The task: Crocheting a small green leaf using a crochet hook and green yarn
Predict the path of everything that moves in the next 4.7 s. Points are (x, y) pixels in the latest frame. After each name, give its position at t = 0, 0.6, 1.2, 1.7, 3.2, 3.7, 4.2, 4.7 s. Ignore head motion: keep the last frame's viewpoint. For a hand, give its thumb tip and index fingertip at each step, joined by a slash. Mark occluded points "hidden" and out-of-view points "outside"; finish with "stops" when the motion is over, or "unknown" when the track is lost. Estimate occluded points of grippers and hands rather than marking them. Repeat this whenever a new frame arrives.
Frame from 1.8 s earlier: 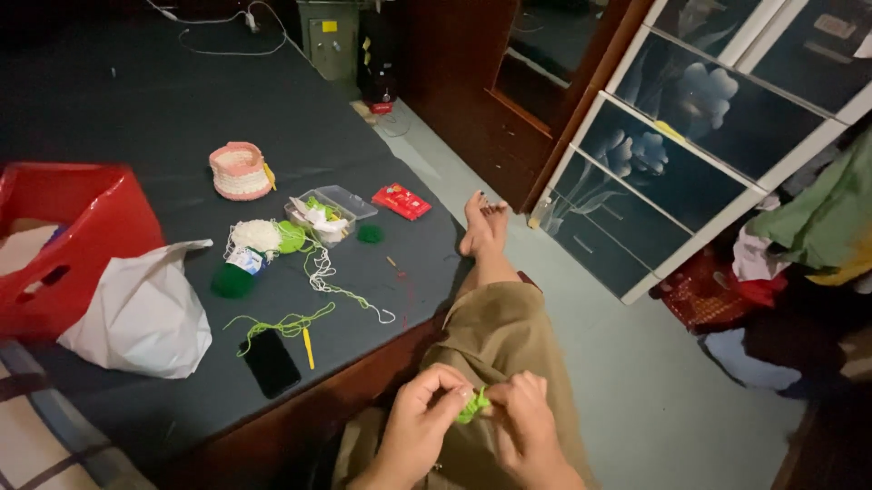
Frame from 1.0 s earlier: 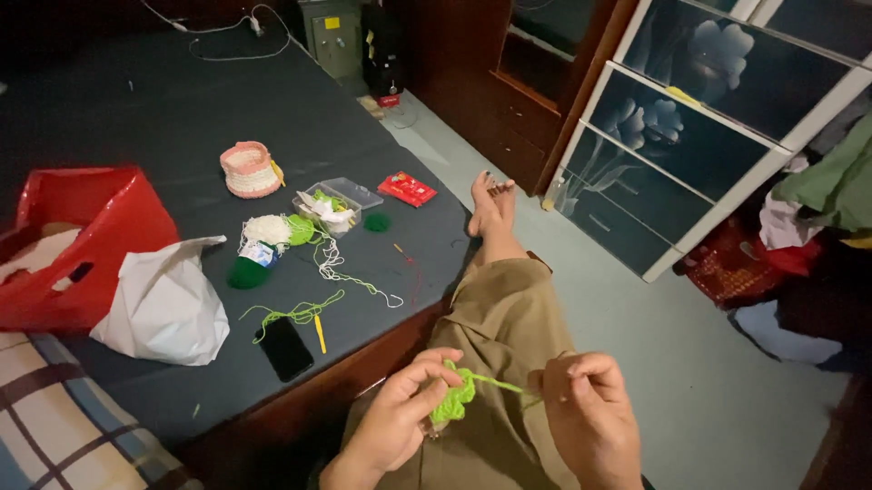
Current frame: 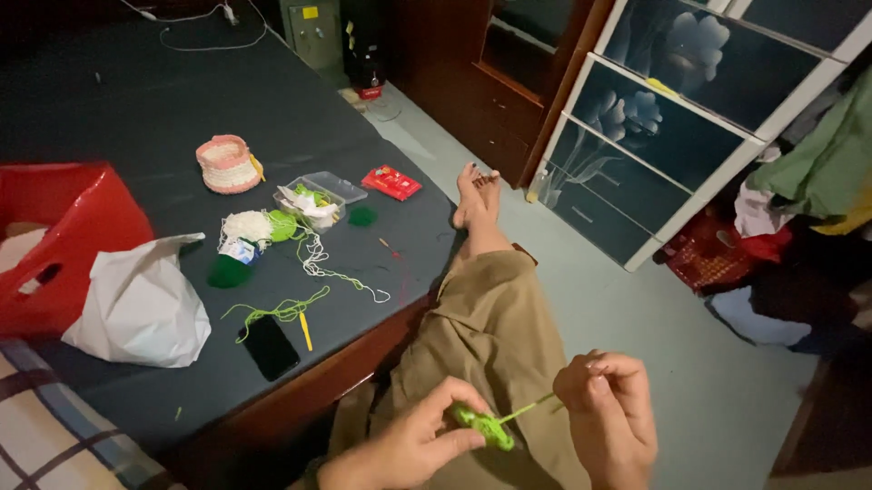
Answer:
small green crocheted leaf: (485, 427) (469, 382) (474, 380) (473, 381) (476, 381) (466, 372) (469, 374) (477, 382)
thin metal yarn needle: (589, 369) (515, 405) (476, 401) (477, 402) (479, 401) (477, 402) (478, 401) (496, 378)
left hand: (475, 439)/(479, 413) (459, 396)/(454, 383) (459, 395)/(459, 388) (455, 399)/(461, 391) (463, 398)/(475, 381) (459, 396)/(476, 382) (463, 398)/(478, 383) (467, 401)/(474, 390)
right hand: (592, 384)/(588, 375) (526, 418)/(518, 410) (486, 420)/(476, 408) (490, 420)/(478, 409) (487, 415)/(481, 408) (483, 417)/(477, 407) (484, 415)/(479, 404) (490, 405)/(513, 385)

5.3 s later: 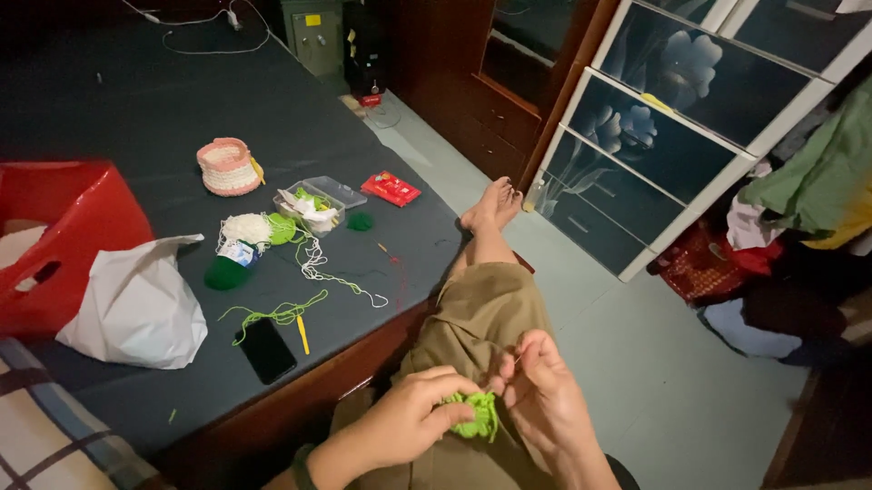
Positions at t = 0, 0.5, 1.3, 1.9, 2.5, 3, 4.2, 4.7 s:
small green crocheted leaf: (476, 415) (474, 449) (467, 380) (467, 381) (474, 386) (469, 386) (484, 384) (476, 413)
thin metal yarn needle: (519, 355) (576, 326) (484, 413) (479, 405) (479, 402) (479, 404) (483, 408) (520, 373)
left hand: (465, 415)/(479, 406) (471, 437)/(477, 439) (459, 395)/(460, 378) (456, 392)/(460, 381) (461, 401)/(465, 391) (466, 408)/(466, 376) (475, 409)/(483, 387) (473, 423)/(474, 378)
right hand: (533, 345)/(525, 349) (602, 312)/(589, 322) (498, 426)/(487, 416) (491, 422)/(485, 415) (485, 418)/(479, 408) (485, 419)/(479, 409) (488, 419)/(493, 411) (509, 386)/(509, 391)

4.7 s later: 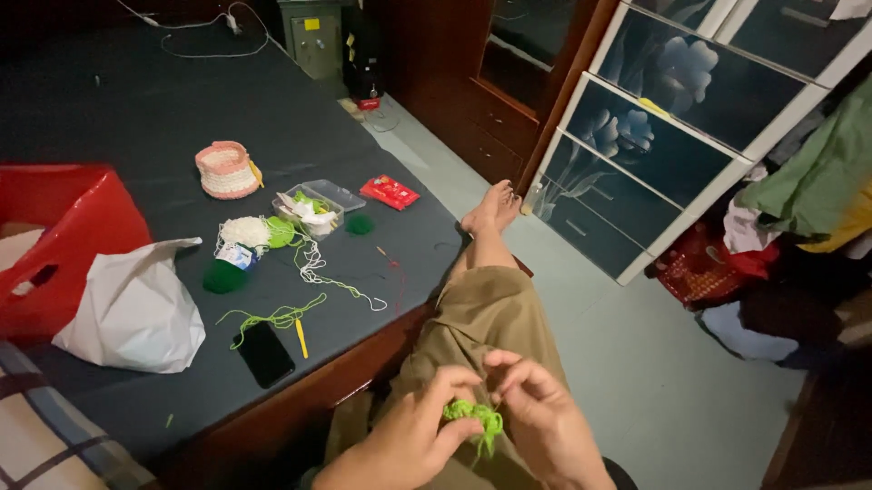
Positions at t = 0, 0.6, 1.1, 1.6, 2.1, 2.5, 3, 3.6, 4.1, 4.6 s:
small green crocheted leaf: (474, 416) (469, 449) (474, 390) (468, 392) (473, 393) (474, 393) (467, 390) (469, 394) (476, 391) (478, 386)
thin metal yarn needle: (518, 376) (571, 325) (520, 370) (476, 410) stops
left hand: (471, 427)/(473, 381) (465, 441)/(481, 396) (459, 407)/(461, 392) (454, 405)/(459, 395) (455, 408)/(462, 397) (452, 411)/(470, 402) (457, 415)/(472, 400) (457, 411)/(473, 371) (466, 410)/(479, 395) (472, 404)/(481, 385)
right hand: (507, 389)/(508, 394) (596, 323)/(582, 327) (564, 401)/(558, 396) (481, 429)/(475, 419) (482, 429)/(476, 419) (486, 433)/(477, 420) (486, 432)/(479, 419) (484, 428)/(478, 419) (482, 433)/(478, 423) (485, 428)/(481, 413)

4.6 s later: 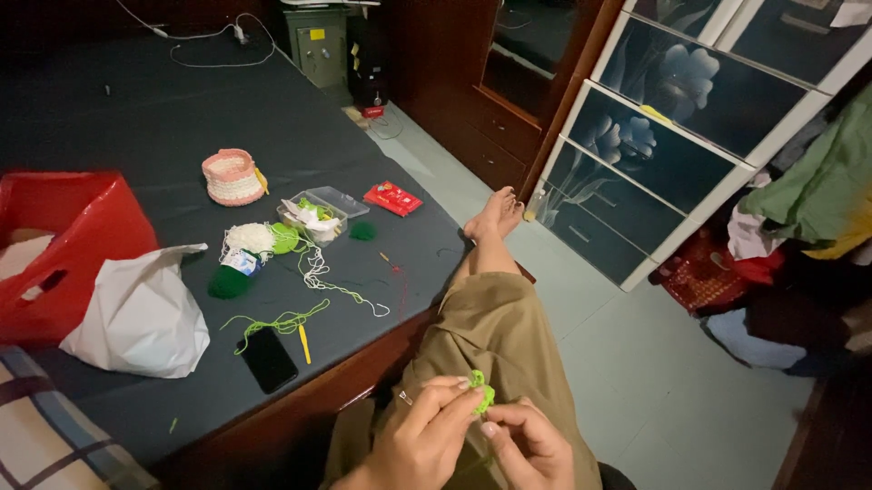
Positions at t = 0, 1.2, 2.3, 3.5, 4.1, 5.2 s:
small green crocheted leaf: (480, 392) (470, 432) (462, 400) (474, 403) stops
thin metal yarn needle: (484, 418) (530, 356) (468, 418) (479, 419) stops
left hand: (473, 410)/(483, 391) (472, 439)/(473, 433) (456, 413)/(456, 401) (464, 418)/(468, 410) (467, 417)/(474, 393) (470, 421)/(475, 396)
right hand: (487, 434)/(483, 420) (541, 346)/(536, 350) (477, 434)/(470, 421) (485, 432)/(478, 422) stops

